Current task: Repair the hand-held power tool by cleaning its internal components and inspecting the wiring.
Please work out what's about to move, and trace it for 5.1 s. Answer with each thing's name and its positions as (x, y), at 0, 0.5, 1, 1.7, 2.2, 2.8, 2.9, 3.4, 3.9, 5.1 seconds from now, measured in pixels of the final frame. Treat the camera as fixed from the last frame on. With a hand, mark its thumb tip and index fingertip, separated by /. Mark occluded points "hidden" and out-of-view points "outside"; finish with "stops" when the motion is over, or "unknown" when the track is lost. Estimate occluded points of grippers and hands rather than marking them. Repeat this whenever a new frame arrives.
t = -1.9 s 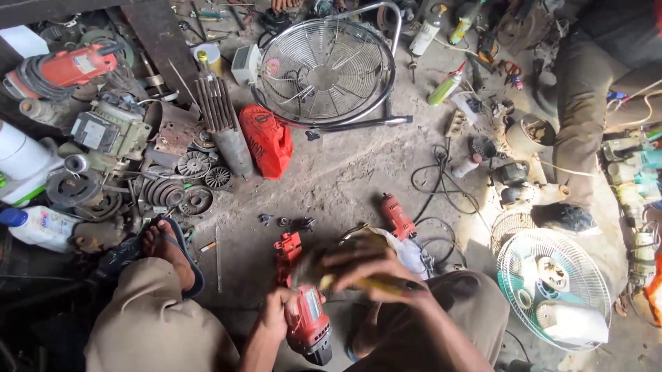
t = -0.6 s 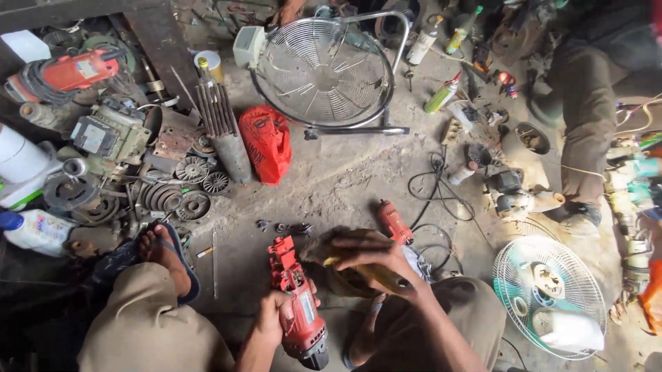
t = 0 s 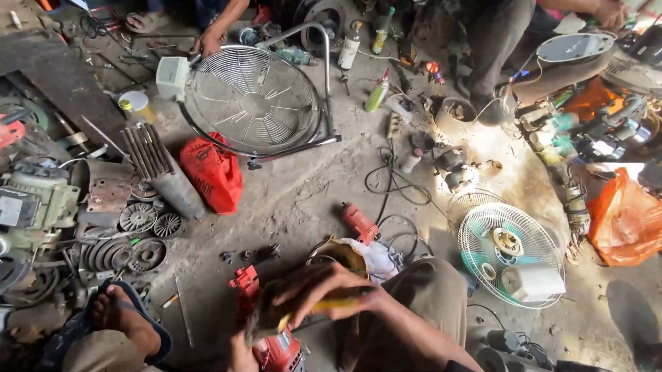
yellow-handled paintbrush: (306, 310) (310, 282) (309, 283) (303, 284) (306, 300) (304, 291) (309, 275) (302, 294) (299, 286) (310, 281)
left hand: (256, 334)/(270, 324) (262, 341)/(286, 316) (261, 340)/(279, 314) (264, 338)/(279, 308) (264, 340)/(275, 308) (272, 339)/(281, 308) (274, 339)/(279, 307) (278, 337)/(273, 310) (280, 335)/(275, 309) (266, 325)/(278, 298)
right hand: (300, 310)/(294, 318) (301, 288)/(296, 296) (306, 282)/(297, 293) (313, 290)/(293, 292) (304, 304)/(296, 310) (306, 278)/(291, 287) (307, 279)/(290, 282) (299, 297)/(287, 298) (296, 291)/(294, 296) (302, 285)/(302, 292)

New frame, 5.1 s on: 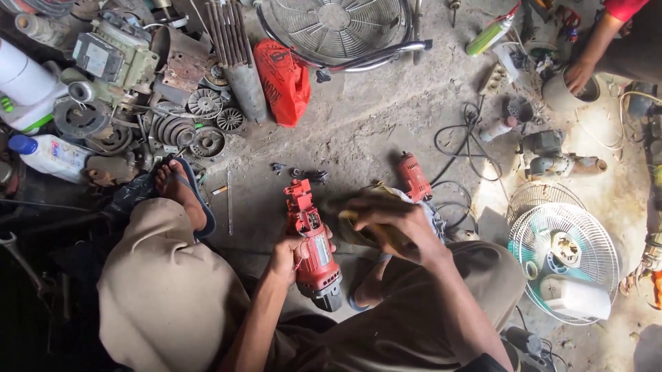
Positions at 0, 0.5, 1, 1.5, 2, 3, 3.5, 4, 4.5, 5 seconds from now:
red angle grinder body with open rear housing: (313, 249) (315, 250) (316, 244) (314, 233) (320, 250) (310, 247) (316, 249) (316, 250) (315, 252) (316, 256)
yellow-handled paintbrush: (372, 224) (363, 233) (375, 207) (375, 210) (377, 223) (370, 219) (376, 215) (387, 208) (393, 209) (373, 228)
left hand: (308, 246)/(325, 225) (308, 256)/(327, 237) (306, 238)/(326, 219) (301, 212)/(325, 213) (325, 239)/(333, 222) (332, 248)/(315, 215) (336, 257)/(323, 221) (336, 257)/(322, 221) (336, 259)/(325, 224) (332, 261)/(329, 227)
right hand: (363, 226)/(361, 233) (352, 234)/(355, 239) (364, 210)/(363, 215) (356, 211)/(356, 213) (364, 222)/(364, 228) (359, 217)/(355, 219) (357, 224)/(361, 211) (366, 210)/(370, 199) (370, 211)/(377, 207) (357, 222)/(355, 227)

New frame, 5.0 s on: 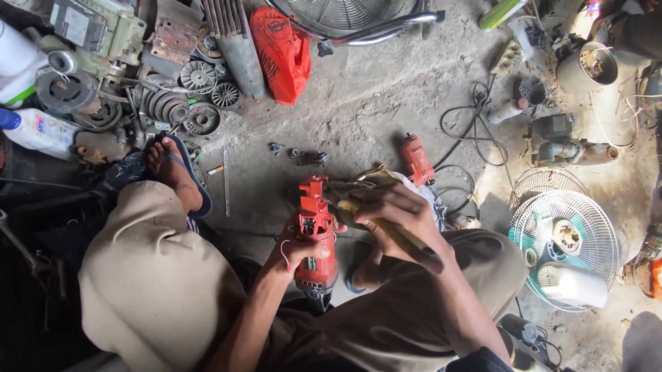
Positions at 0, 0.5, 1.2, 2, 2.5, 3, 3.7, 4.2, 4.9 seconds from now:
yellow-handled paintbrush: (376, 221) (389, 198) (385, 200) (391, 197) (380, 203) (361, 234) (372, 215) (361, 227) (363, 241)
left hand: (331, 251)/(329, 214) (333, 260)/(334, 218) (333, 254)/(327, 215) (331, 247)/(323, 211) (327, 248)/(329, 217) (315, 242)/(320, 221) (316, 248)/(321, 211) (325, 257)/(329, 217) (316, 252)/(320, 220)
right hand: (360, 214)/(358, 219) (377, 204)/(378, 195) (370, 200)/(375, 187) (367, 197)/(378, 194) (367, 197)/(371, 201) (357, 241)/(356, 242) (358, 216)/(360, 219) (352, 233)/(357, 232) (355, 253)/(355, 252)

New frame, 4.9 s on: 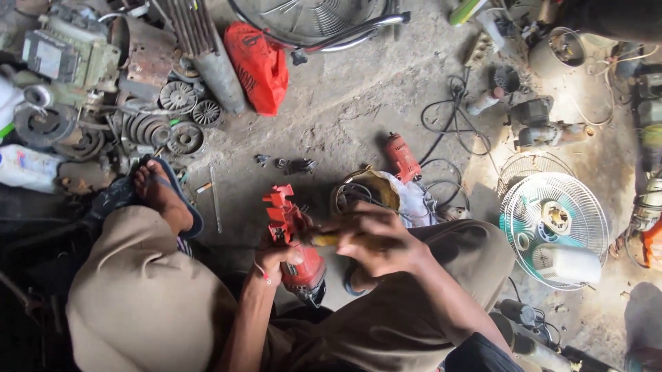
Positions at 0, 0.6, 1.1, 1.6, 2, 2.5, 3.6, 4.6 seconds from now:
yellow-handled paintbrush: (343, 241) (362, 207) (355, 220) (357, 222) (355, 256) (352, 245) (338, 264) (337, 236)
left hand: (306, 257)/(307, 226) (300, 259)/(313, 226) (292, 262)/(307, 224) (296, 262)/(313, 230) (298, 258)/(306, 225) (289, 261)/(304, 230) (293, 254)/(298, 224) (301, 255)/(311, 230)
right hand: (336, 254)/(337, 253) (363, 241)/(346, 222) (352, 229)/(357, 227) (350, 240)/(349, 233) (351, 268)/(346, 267) (346, 258)/(347, 259) (383, 297)/(331, 273) (337, 245)/(336, 243)

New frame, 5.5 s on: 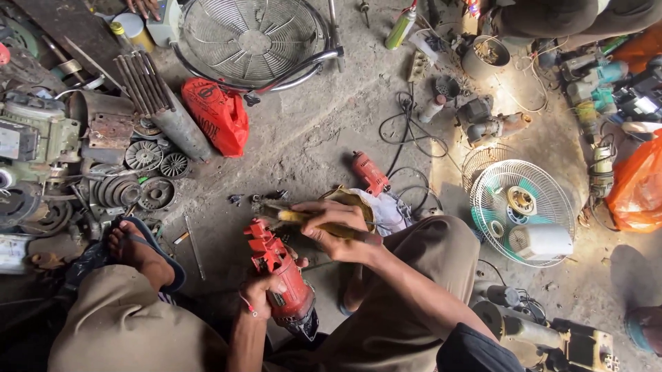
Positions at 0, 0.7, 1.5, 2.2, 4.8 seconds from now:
yellow-handled paintbrush: (312, 221) (304, 249) (313, 231) (312, 238) (337, 240)
left hand: (277, 287)/(285, 252) (274, 284)/(287, 245) (286, 293)/(285, 269) (276, 290)/(287, 248) unknown
right hand: (304, 238)/(304, 240) (302, 259)/(303, 258) (306, 251)/(308, 255) (314, 247)/(310, 249) (332, 259)/(309, 250)

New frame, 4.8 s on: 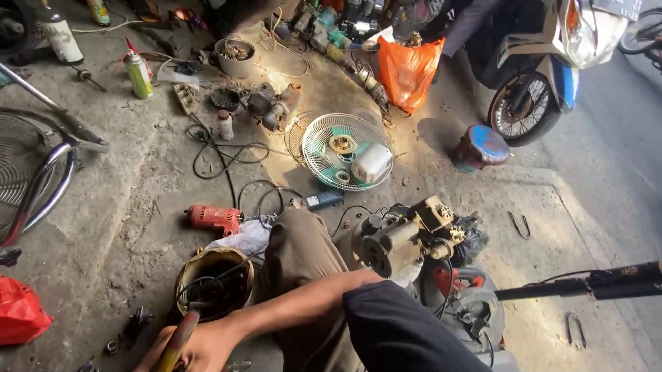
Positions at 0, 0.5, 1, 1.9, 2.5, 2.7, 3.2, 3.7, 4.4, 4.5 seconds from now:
yellow-handled paintbrush: (173, 351) outside outside outside outside (115, 367) outside outside outside outside

